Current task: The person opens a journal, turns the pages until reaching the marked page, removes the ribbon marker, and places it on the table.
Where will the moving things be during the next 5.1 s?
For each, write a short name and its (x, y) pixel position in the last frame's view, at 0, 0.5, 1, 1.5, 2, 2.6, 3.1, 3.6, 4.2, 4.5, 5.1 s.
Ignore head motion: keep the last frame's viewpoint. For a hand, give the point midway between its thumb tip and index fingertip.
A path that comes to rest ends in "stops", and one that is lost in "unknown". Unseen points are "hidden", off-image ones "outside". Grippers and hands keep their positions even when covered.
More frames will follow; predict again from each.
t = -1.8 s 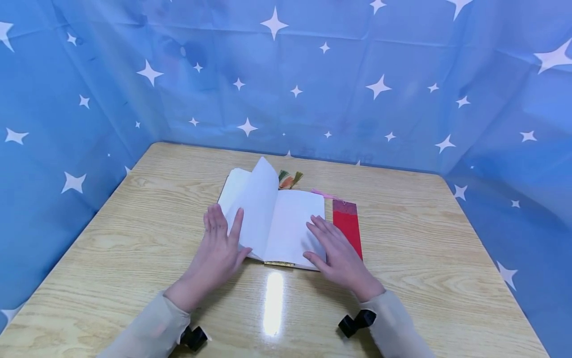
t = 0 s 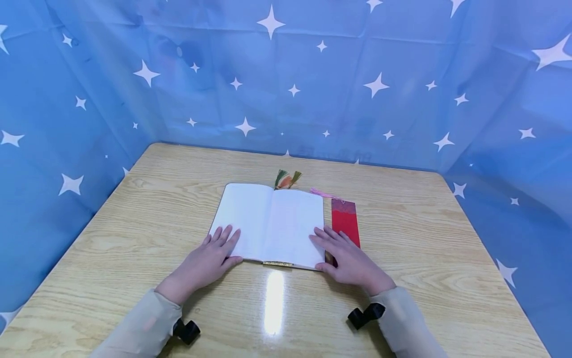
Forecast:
left hand: (246, 245) (247, 247) (247, 245) (254, 244) (259, 242) (257, 241) (259, 234) (258, 232) (249, 231) (249, 231) (250, 238)
right hand: (319, 253) (318, 252) (314, 249) (309, 246) (301, 243) (302, 241) (303, 239) (303, 239) (303, 242) (301, 244) (305, 236)

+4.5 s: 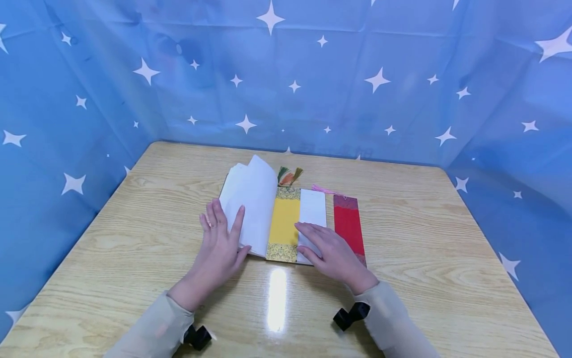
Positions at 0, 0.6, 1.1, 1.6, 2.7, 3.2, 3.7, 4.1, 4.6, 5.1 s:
yellow bookmark with green tassel: (284, 225) (284, 225) (284, 225) (284, 224) (287, 222) (294, 224) (300, 227) (304, 228) (312, 227) (324, 215)
left hand: (252, 228) (253, 235) (252, 239) stops
right hand: (304, 240) (308, 232) (309, 221) (304, 228) (306, 222) (312, 222) (317, 223) (322, 223) (331, 221) (344, 216)

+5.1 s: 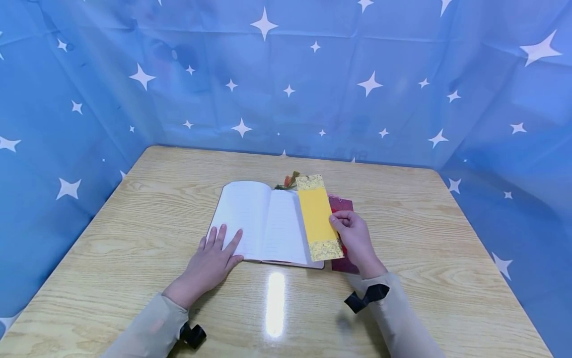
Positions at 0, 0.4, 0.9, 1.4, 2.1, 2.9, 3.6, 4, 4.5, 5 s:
yellow bookmark with green tassel: (318, 217) (329, 218) (344, 219) (356, 219) (370, 224) (375, 233) stops
right hand: (338, 217) (350, 218) (365, 219) (378, 217) (393, 223) (399, 234) (390, 236) (373, 234) (349, 236) (326, 247)

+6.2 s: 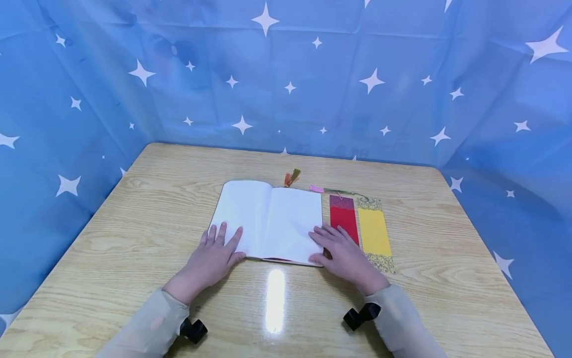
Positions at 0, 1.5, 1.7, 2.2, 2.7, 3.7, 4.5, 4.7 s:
left hand: (249, 242) (268, 233) (266, 231) (252, 230) (250, 228) (253, 240) unknown
right hand: (316, 247) (307, 231) (308, 230) (309, 235) (313, 246) (314, 253) stops

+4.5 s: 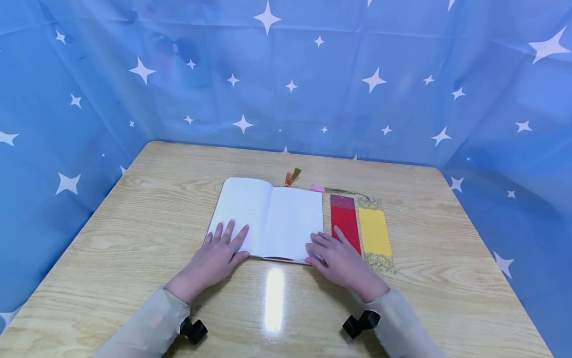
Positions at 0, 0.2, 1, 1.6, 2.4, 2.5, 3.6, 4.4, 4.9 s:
right hand: (313, 257) (314, 257) (306, 243) (299, 240) (312, 239) (312, 240) (319, 246) stops

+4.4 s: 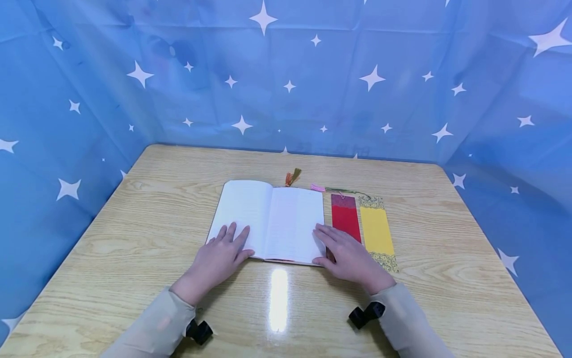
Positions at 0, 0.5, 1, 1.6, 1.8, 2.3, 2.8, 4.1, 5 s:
left hand: (257, 240) (257, 242) (256, 242) (257, 241) (257, 241) (260, 243) (264, 243) (266, 233) (254, 225)
right hand: (320, 248) (320, 248) (319, 250) (315, 246) (313, 244) (310, 244) (307, 241) (308, 234) (301, 240)

